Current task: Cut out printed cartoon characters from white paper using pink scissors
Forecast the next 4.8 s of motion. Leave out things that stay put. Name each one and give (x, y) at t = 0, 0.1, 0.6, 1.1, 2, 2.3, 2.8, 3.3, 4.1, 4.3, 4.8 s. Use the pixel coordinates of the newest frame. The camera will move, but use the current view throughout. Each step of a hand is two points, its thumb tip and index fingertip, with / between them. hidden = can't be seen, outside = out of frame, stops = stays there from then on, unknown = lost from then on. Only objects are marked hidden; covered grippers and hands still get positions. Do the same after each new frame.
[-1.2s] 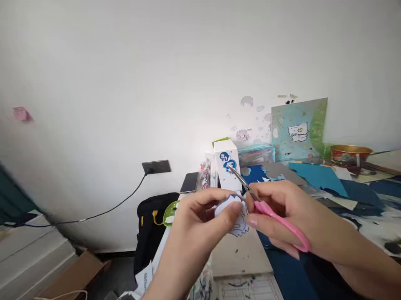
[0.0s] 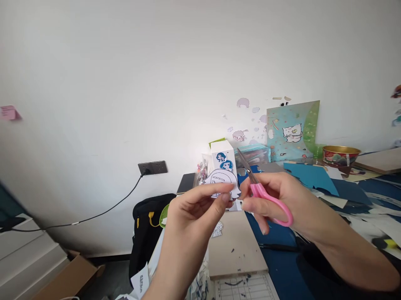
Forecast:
pink-handled scissors: (259, 191) (265, 191) (269, 170) (282, 171) (295, 232) (290, 232) stops
white paper cartoon head cutout: (222, 187) (221, 187) (218, 186) (216, 181) (223, 189) (226, 194) stops
left hand: (232, 192)/(237, 187) (229, 192)/(234, 187) (229, 194)/(230, 187) (225, 190)/(228, 182) (224, 200)/(232, 189) (226, 206)/(235, 195) (229, 206)/(234, 194) (230, 208)/(236, 194) (229, 206)/(234, 193) stops
right hand: (236, 210)/(246, 207) (245, 217)/(242, 199) (266, 179)/(255, 160) (262, 175)/(259, 191) (292, 295)/(286, 265) (279, 261)/(280, 266) (278, 261)/(280, 269) (280, 260)/(278, 264) (276, 257)/(279, 263) (276, 258)/(278, 263) (279, 252)/(279, 263)

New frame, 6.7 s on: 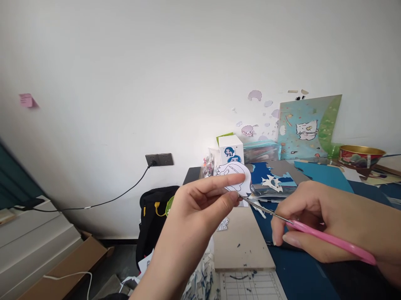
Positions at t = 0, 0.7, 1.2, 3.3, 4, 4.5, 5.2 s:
pink-handled scissors: (300, 226) (298, 227) (308, 229) (306, 236) (281, 183) (286, 187) (295, 189)
left hand: (244, 193)/(247, 180) (242, 190)/(246, 179) (239, 195)/(245, 183) (243, 194)/(247, 184) (247, 206)/(256, 188) (250, 194)/(257, 186) (249, 198)/(252, 186)
right hand: (282, 247)/(284, 257) (286, 245)/(282, 255) (296, 254)/(289, 252) (299, 253)/(293, 266) (250, 186)/(262, 192) (255, 195)/(262, 193) (264, 199)/(273, 197)

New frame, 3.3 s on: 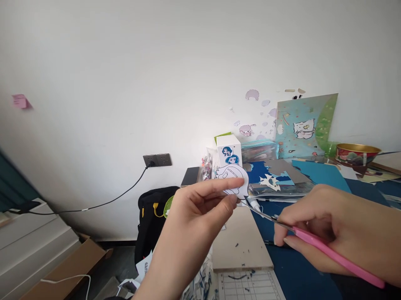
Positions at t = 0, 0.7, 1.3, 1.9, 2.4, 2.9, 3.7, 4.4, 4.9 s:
pink-handled scissors: (303, 235) (278, 182) (282, 186) (291, 188) (279, 184) (284, 183) (296, 186) (272, 196) (276, 218)
white paper cartoon head cutout: (232, 182) (236, 180) (238, 181) (235, 180) (238, 182) (234, 198) (227, 205) (228, 205) (226, 209)
left hand: (239, 194)/(243, 183) (244, 206)/(252, 187) (246, 194)/(253, 185) (245, 198)/(248, 186) (251, 198)/(251, 171) (254, 196)/(247, 204) (249, 193)/(248, 208) (242, 187)/(241, 194) (238, 188)/(238, 196)
right hand: (296, 252)/(290, 265) (247, 186)/(259, 192) (251, 195)/(259, 192) (261, 198)/(269, 196) (248, 193)/(263, 192) (252, 204)/(262, 190) (271, 193)/(258, 196) (259, 213)/(249, 203) (259, 248)/(259, 235)

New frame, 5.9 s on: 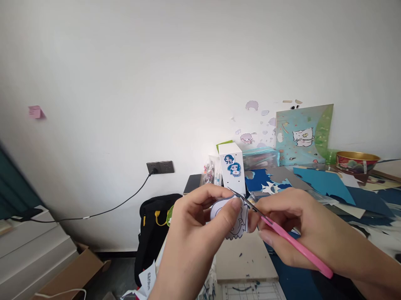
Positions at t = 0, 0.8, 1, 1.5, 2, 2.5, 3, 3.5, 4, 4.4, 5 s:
pink-handled scissors: (274, 225) (280, 221) (285, 217) (284, 199) (278, 232) (278, 236) (276, 235) (275, 231) (276, 231) (276, 228) (274, 225)
white paper cartoon head cutout: (231, 217) (231, 219) (230, 217) (229, 209) (219, 203) (220, 204) (220, 204) (220, 203) (220, 203) (221, 200) (223, 197)
left hand: (240, 200)/(238, 208) (242, 201)/(241, 210) (245, 200)/(241, 207) (250, 211)/(244, 232) (241, 199)/(235, 226) (240, 205)/(236, 225) (239, 205)/(235, 226) (240, 204)/(236, 225) (238, 206)/(232, 227) (240, 206)/(236, 225) (243, 205)/(237, 222)
right hand: (262, 241)/(275, 243) (269, 241)/(263, 239) (266, 239)/(264, 231) (257, 210)/(261, 215) (260, 272)/(259, 248) (260, 263)/(254, 247) (268, 245)/(251, 243) (271, 246)/(255, 245) (278, 253)/(259, 250) (279, 250)/(263, 247) (279, 247)/(263, 243)

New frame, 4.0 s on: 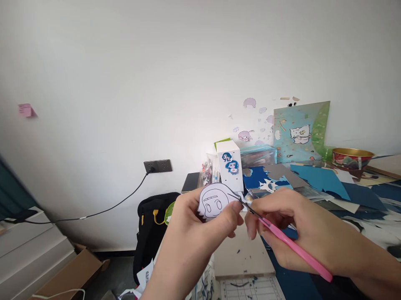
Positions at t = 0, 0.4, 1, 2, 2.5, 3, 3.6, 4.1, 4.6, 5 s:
pink-handled scissors: (273, 228) (273, 225) (271, 223) (279, 231) (280, 230) (279, 225) (281, 228) (278, 229) (273, 227) (293, 223)
white paper cartoon head cutout: (217, 202) (218, 199) (219, 195) (222, 195) (223, 196) (224, 193) (226, 188) (226, 189) (223, 187) (222, 187)
left hand: (234, 204)/(229, 226) (237, 204)/(233, 223) (239, 203)/(233, 220) (246, 211)/(245, 226) (245, 213)/(245, 225) (245, 207)/(245, 221) (247, 203)/(247, 227) (247, 206)/(247, 232) (243, 201)/(245, 231) (242, 198)/(243, 219)
right hand: (275, 251)/(256, 247) (276, 247)/(260, 244) (276, 244)/(260, 240) (269, 254)/(267, 249) (276, 253)/(263, 254) (285, 246)/(269, 245) (268, 255)/(267, 249) (262, 255)/(267, 245) (271, 247)/(253, 247) (284, 266)/(267, 236)

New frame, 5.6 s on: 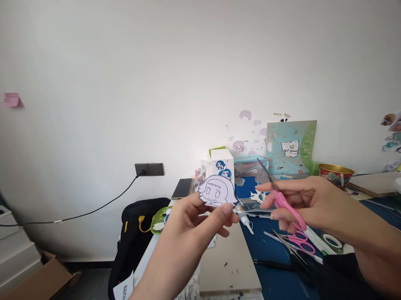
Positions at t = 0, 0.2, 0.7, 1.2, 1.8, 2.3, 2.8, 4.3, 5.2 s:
pink-handled scissors: (281, 200) (274, 200) (248, 226) (229, 208) (236, 233) (264, 201) (299, 225) (283, 247) (281, 243)
white paper cartoon head cutout: (216, 192) (218, 193) (233, 199) (209, 182) (215, 187) (231, 201) (220, 193) (215, 195) (213, 195)
left hand: (234, 203)/(234, 216) (236, 203)/(235, 218) (246, 206)/(255, 210) (224, 185)/(225, 193) (230, 196)/(239, 203) (246, 212)/(247, 219) (238, 209)/(240, 223) (237, 212)/(238, 220) (236, 210)/(236, 228)
right hand: (266, 213)/(254, 196) (261, 217)/(251, 204) (243, 229)/(243, 225) (240, 197)/(232, 200) (244, 260)/(224, 255) (242, 212)/(252, 208) (281, 271)/(279, 240) (279, 268)/(261, 272) (264, 265)/(257, 264)

